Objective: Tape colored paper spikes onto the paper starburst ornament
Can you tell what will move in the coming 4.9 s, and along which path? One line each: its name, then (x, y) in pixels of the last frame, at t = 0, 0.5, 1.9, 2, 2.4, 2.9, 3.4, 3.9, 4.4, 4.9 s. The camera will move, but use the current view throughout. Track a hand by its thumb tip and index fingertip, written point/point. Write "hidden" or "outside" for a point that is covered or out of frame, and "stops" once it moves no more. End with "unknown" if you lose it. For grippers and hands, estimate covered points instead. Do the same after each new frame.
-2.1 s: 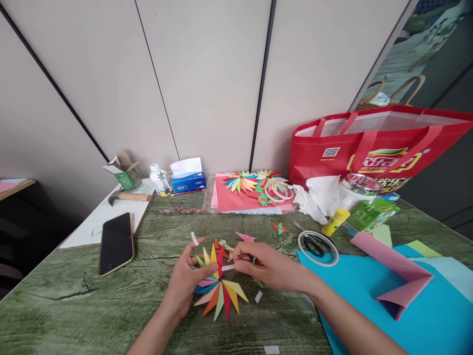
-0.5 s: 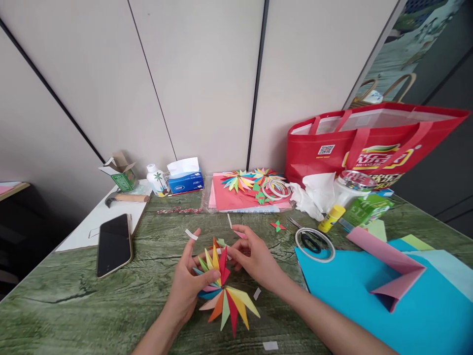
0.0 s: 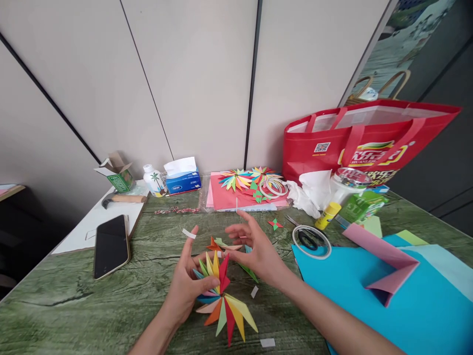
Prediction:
multicolored paper starburst ornament: (222, 296) (222, 295) (220, 276) stops
narrow white tape strip: (237, 204) hidden (233, 228) (232, 229) (233, 228) (233, 228) (233, 225) (235, 219) (232, 221) (228, 222)
curled white tape strip: (189, 234) (189, 234) (182, 236) (182, 236) (183, 236) (182, 236) (182, 236) (179, 236) stops
left hand: (223, 278)/(193, 229) (222, 278)/(192, 230) (217, 262)/(189, 231) stops
right hand: (225, 254)/(236, 214) (230, 252)/(231, 213) (224, 255)/(232, 235) (223, 255)/(232, 236) (223, 255)/(232, 235) (224, 258)/(232, 235) (222, 266)/(232, 234) (222, 261)/(234, 229) (222, 261)/(231, 230) (224, 262)/(228, 230)

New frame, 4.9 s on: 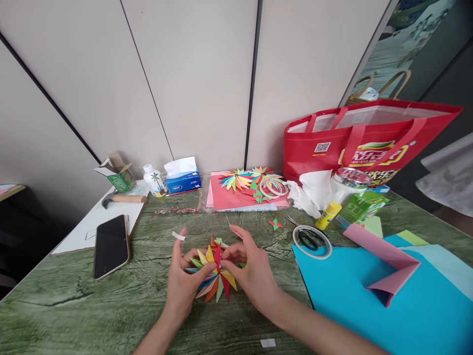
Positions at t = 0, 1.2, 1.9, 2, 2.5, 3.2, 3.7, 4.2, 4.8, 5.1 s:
multicolored paper starburst ornament: (219, 274) (221, 274) (221, 278) (221, 279) (218, 286) (217, 297) (219, 305) stops
narrow white tape strip: (228, 221) (220, 229) (222, 225) (221, 224) (200, 239) (193, 260) (188, 267) (191, 261) stops
curled white tape strip: (178, 236) (184, 237) (192, 238) (194, 240) (198, 242) (204, 241) (207, 246) stops
left hand: (216, 260)/(185, 229) (217, 259)/(191, 234) (219, 258)/(200, 238) (219, 260)/(202, 239) (219, 265)/(209, 241) (220, 274)/(213, 241) (222, 285)/(222, 259) (224, 280)/(224, 264) (222, 279)/(220, 261) (225, 280)/(222, 252)
right hand: (224, 261)/(228, 229) (223, 265)/(222, 240) (227, 258)/(224, 236) (228, 259)/(223, 235) (227, 275)/(207, 246) (227, 285)/(201, 255) (235, 294)/(200, 263) (226, 293)/(199, 259) (232, 291)/(202, 260) (233, 290)/(200, 262)

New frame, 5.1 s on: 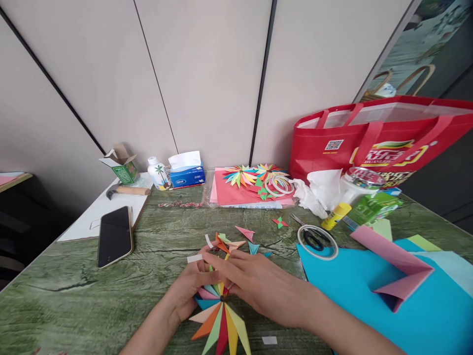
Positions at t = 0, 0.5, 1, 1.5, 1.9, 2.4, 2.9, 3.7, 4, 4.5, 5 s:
multicolored paper starburst ornament: (222, 300) (222, 299) (225, 285) (223, 280) (223, 282) stops
narrow white tape strip: (194, 258) (196, 256) (216, 230) (220, 223) (217, 225) (215, 227) (217, 227) (211, 243) (214, 233) stops
curled white tape strip: (208, 241) (207, 240) (194, 233) (192, 233) (194, 234) stops
left hand: (229, 276)/(225, 248) (228, 274)/(228, 258) (223, 261)/(203, 233) (220, 256)/(201, 233) (222, 258)/(202, 233) (223, 258)/(204, 233) (223, 260)/(202, 234) (222, 259)/(203, 235) stops
right hand: (237, 287)/(204, 257) (234, 288)/(204, 255) (233, 270)/(219, 240) (230, 266)/(221, 233) (228, 270)/(218, 235) (230, 272)/(217, 236) (227, 270)/(219, 238) (232, 264)/(219, 249) (233, 263)/(221, 242) (229, 272)/(218, 245) (231, 273)/(218, 247)

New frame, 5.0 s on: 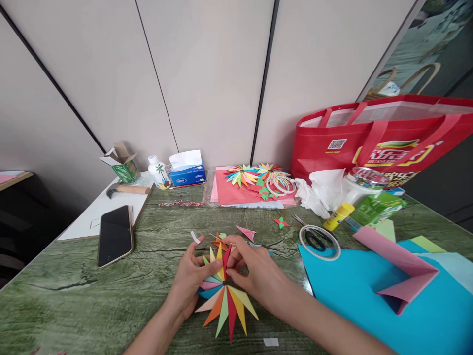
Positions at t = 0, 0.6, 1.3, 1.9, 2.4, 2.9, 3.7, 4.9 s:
narrow white tape strip: (214, 237) (216, 236) (215, 247) (205, 258) hidden hidden hidden (227, 247)
right hand: (232, 273)/(219, 247) (232, 273)/(221, 247) (234, 270)/(220, 258) (233, 274)/(220, 265) (236, 273)/(220, 263) (247, 282)/(223, 271) (233, 267)/(225, 260) (235, 259)/(234, 254)

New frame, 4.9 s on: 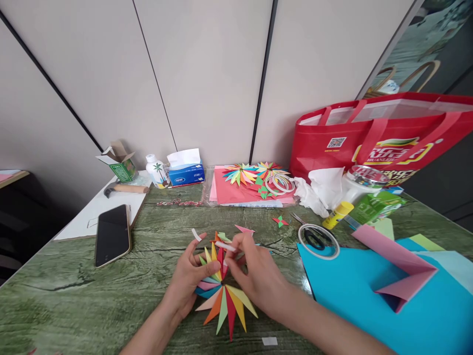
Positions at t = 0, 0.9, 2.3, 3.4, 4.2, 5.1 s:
multicolored paper starburst ornament: (223, 284) (222, 278) (221, 276) stops
light green paper spike: (222, 237) (222, 237) (222, 237) (234, 247) (236, 250) (226, 254)
narrow white tape strip: (225, 247) hidden (249, 195) (226, 209) (224, 214) (223, 231)
right hand: (233, 258)/(232, 253) (282, 235)/(272, 217) (257, 225)/(253, 202) (241, 249)/(231, 215) (241, 247)/(227, 220) (226, 262)/(224, 241)

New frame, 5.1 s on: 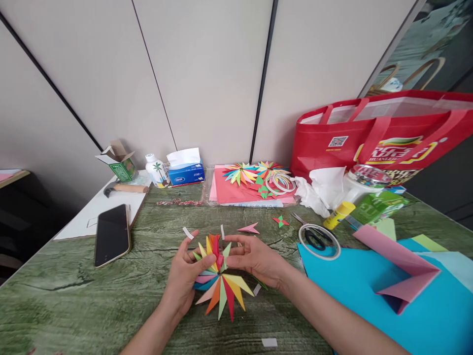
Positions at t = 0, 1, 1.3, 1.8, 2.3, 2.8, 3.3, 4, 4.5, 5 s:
narrow white tape strip: (222, 232) (225, 222) (222, 223) (226, 224) (226, 227) (225, 229) (222, 232) (221, 232) (222, 232) (226, 221)
left hand: (217, 255)/(197, 232) (218, 253)/(193, 230) (217, 253)/(193, 230) (215, 253)/(192, 230) (216, 253)/(193, 232) (216, 254)/(193, 235) (217, 253)/(196, 235) (218, 256)/(196, 237) (221, 259)/(199, 238) (224, 261)/(205, 236)
right hand: (226, 263)/(224, 242) (225, 265)/(226, 231) (224, 267)/(223, 233) (221, 262)/(226, 233) (220, 262)/(227, 237) (218, 262)/(227, 241) (218, 264)/(225, 243) (221, 268)/(223, 244) (221, 270)/(225, 244) (224, 271)/(227, 230)

